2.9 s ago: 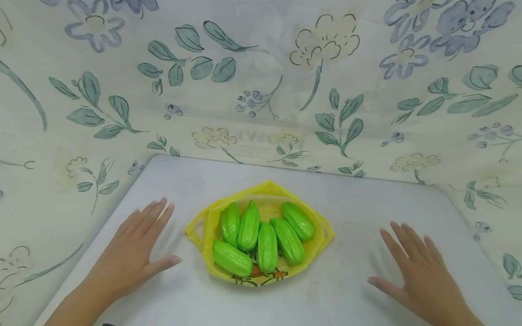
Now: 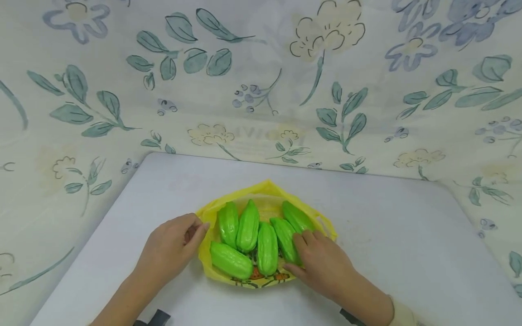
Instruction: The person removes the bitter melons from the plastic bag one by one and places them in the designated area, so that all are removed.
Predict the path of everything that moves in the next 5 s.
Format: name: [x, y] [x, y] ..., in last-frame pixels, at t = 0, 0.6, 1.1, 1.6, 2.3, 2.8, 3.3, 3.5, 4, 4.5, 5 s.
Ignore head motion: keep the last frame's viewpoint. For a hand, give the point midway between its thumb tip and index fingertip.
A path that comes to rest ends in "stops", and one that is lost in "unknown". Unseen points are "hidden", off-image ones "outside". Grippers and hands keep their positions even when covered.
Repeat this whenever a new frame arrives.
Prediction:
green bitter melon: [286, 240] [286, 240] [288, 239] [290, 238] [294, 233] [298, 230] [305, 223] [309, 220] [322, 211] [335, 204] [340, 203]
right hand: [277, 253] [278, 249] [283, 252] [285, 246] [291, 240] [296, 238] [303, 232] [306, 228] [318, 221] [330, 214] [336, 211]

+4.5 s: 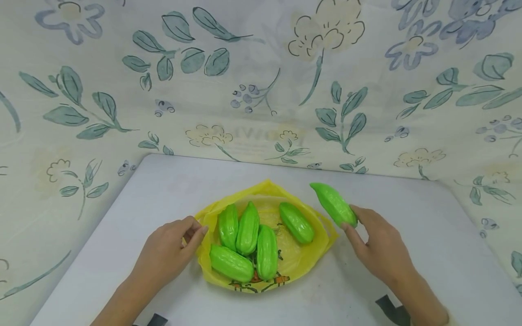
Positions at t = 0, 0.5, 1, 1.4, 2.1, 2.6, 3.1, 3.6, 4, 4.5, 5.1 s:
right hand: [331, 215] [336, 212] [337, 215] [338, 219] [335, 222] [333, 222] [333, 218] [324, 218] [314, 223] [300, 229] [287, 238]

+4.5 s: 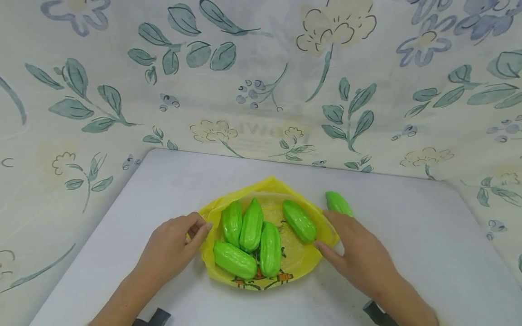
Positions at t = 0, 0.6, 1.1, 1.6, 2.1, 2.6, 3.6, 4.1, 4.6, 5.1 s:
right hand: [304, 227] [291, 236] [290, 235] [293, 237] [295, 235] [295, 233] stops

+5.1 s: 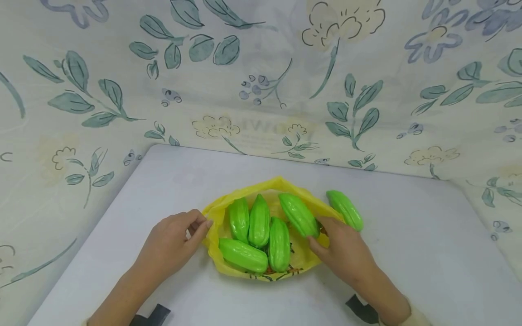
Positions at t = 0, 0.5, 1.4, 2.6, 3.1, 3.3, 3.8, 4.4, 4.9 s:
green bitter melon: [299, 216] [312, 213] [345, 205] [369, 202] [368, 206] stops
right hand: [298, 228] [311, 226] [341, 221] [364, 217] [364, 219] [363, 220] [363, 221] [361, 218] [360, 217]

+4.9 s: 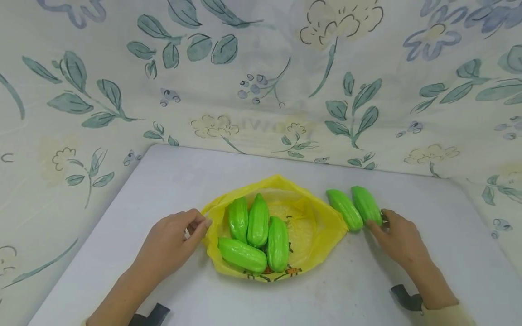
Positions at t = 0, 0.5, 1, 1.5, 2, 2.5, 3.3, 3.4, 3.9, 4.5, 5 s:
green bitter melon: [277, 244] [277, 244] [277, 244] [277, 244] [278, 243] [280, 241] [284, 240] [285, 240] [286, 239] [297, 232] [317, 228]
right hand: [359, 216] [354, 210] [309, 221] [276, 239] [267, 254] [271, 250] [276, 246] [276, 246] [279, 245] [287, 233] [309, 229]

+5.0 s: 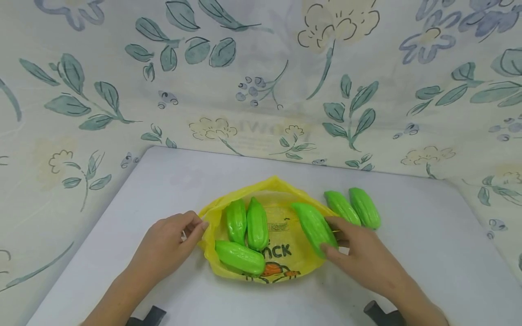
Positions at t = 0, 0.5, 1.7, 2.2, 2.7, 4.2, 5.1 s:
green bitter melon: [315, 229] [353, 223] [388, 205] [385, 208] stops
right hand: [307, 230] [344, 224] [378, 204] [376, 208] [375, 208] [292, 217] [244, 232]

